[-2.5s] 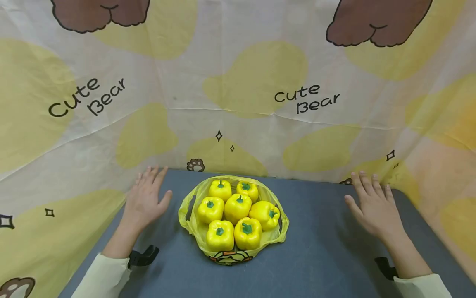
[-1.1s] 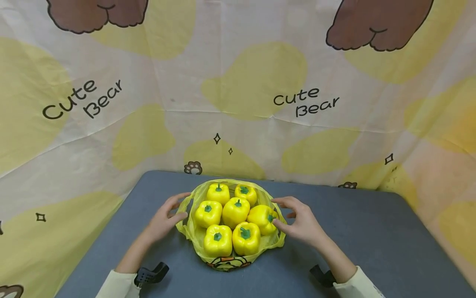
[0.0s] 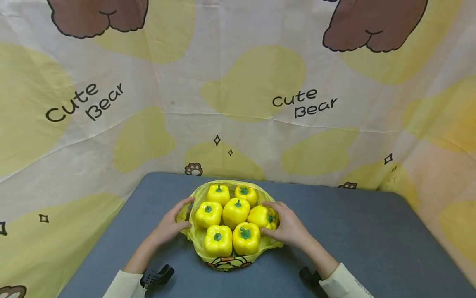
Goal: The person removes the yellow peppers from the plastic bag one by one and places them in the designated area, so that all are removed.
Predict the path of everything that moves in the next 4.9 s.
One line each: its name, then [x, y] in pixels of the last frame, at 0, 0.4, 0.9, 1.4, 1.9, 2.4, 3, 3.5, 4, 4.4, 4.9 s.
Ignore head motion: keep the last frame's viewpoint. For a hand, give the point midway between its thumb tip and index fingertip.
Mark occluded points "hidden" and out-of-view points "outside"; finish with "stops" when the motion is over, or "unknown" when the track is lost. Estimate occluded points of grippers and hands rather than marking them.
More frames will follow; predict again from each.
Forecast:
yellow bell pepper: [263, 219] [263, 219] [266, 216] [276, 210] [288, 205] [298, 201] stops
right hand: [260, 218] [260, 218] [264, 213] [272, 206] [284, 199] [294, 195] [295, 194] [294, 195] [294, 196] [274, 208] [251, 225]

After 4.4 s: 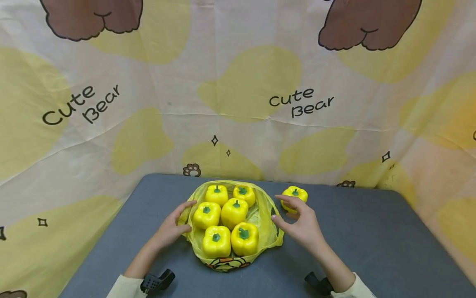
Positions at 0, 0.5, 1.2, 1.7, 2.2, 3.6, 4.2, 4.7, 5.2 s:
yellow bell pepper: [244, 238] [244, 238] [244, 238] [244, 239] [244, 239] [259, 216] [289, 200] [314, 195] [325, 193]
right hand: [272, 208] [249, 225] [241, 234] [239, 239] [239, 239] [257, 214] [288, 198] [314, 191] [326, 188]

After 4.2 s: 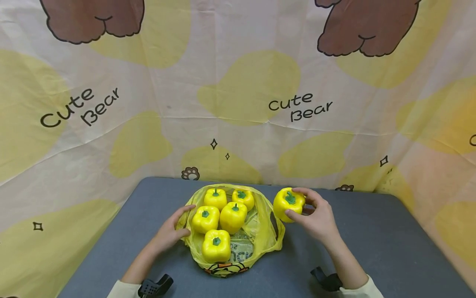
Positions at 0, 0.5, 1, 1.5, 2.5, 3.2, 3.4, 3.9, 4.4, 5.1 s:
yellow bell pepper: [289, 204] [314, 199] [324, 197] [323, 199] [318, 206] stops
right hand: [287, 202] [313, 195] [325, 192] [323, 194] [317, 201] [316, 202] [316, 202] [316, 203] [312, 199] [270, 216]

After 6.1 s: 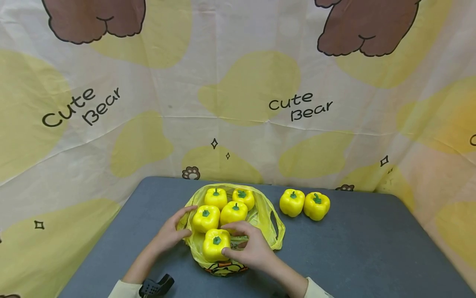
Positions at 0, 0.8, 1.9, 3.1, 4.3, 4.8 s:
yellow bell pepper: [216, 245] [217, 244] [228, 234] [274, 203] [338, 193] [344, 199]
right hand: [219, 240] [214, 246] [227, 232] [274, 201] [341, 190] [348, 197]

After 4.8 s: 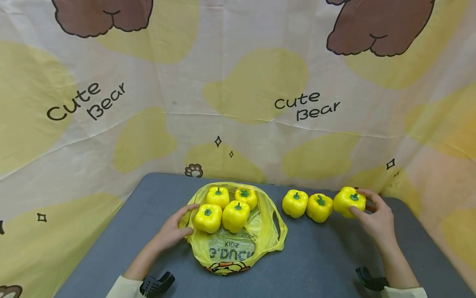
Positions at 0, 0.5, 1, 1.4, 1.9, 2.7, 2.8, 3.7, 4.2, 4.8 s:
yellow bell pepper: [349, 202] [350, 208] [348, 212] stops
right hand: [353, 200] [354, 205] [352, 208] [351, 209] [352, 207] [346, 201] [342, 200] [303, 198] [274, 202] [250, 206]

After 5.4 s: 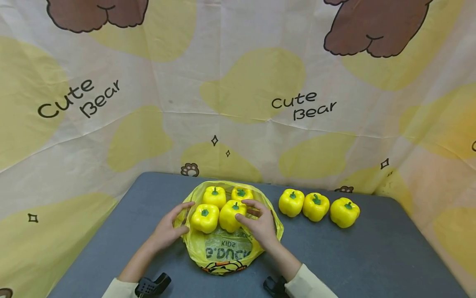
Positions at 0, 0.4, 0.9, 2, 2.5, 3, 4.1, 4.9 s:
yellow bell pepper: [232, 216] [232, 215] [233, 215] [244, 215] [258, 213] [277, 213] [292, 222] [291, 224]
right hand: [236, 209] [234, 209] [232, 211] [244, 210] [260, 209] [279, 209] [293, 218] [292, 218]

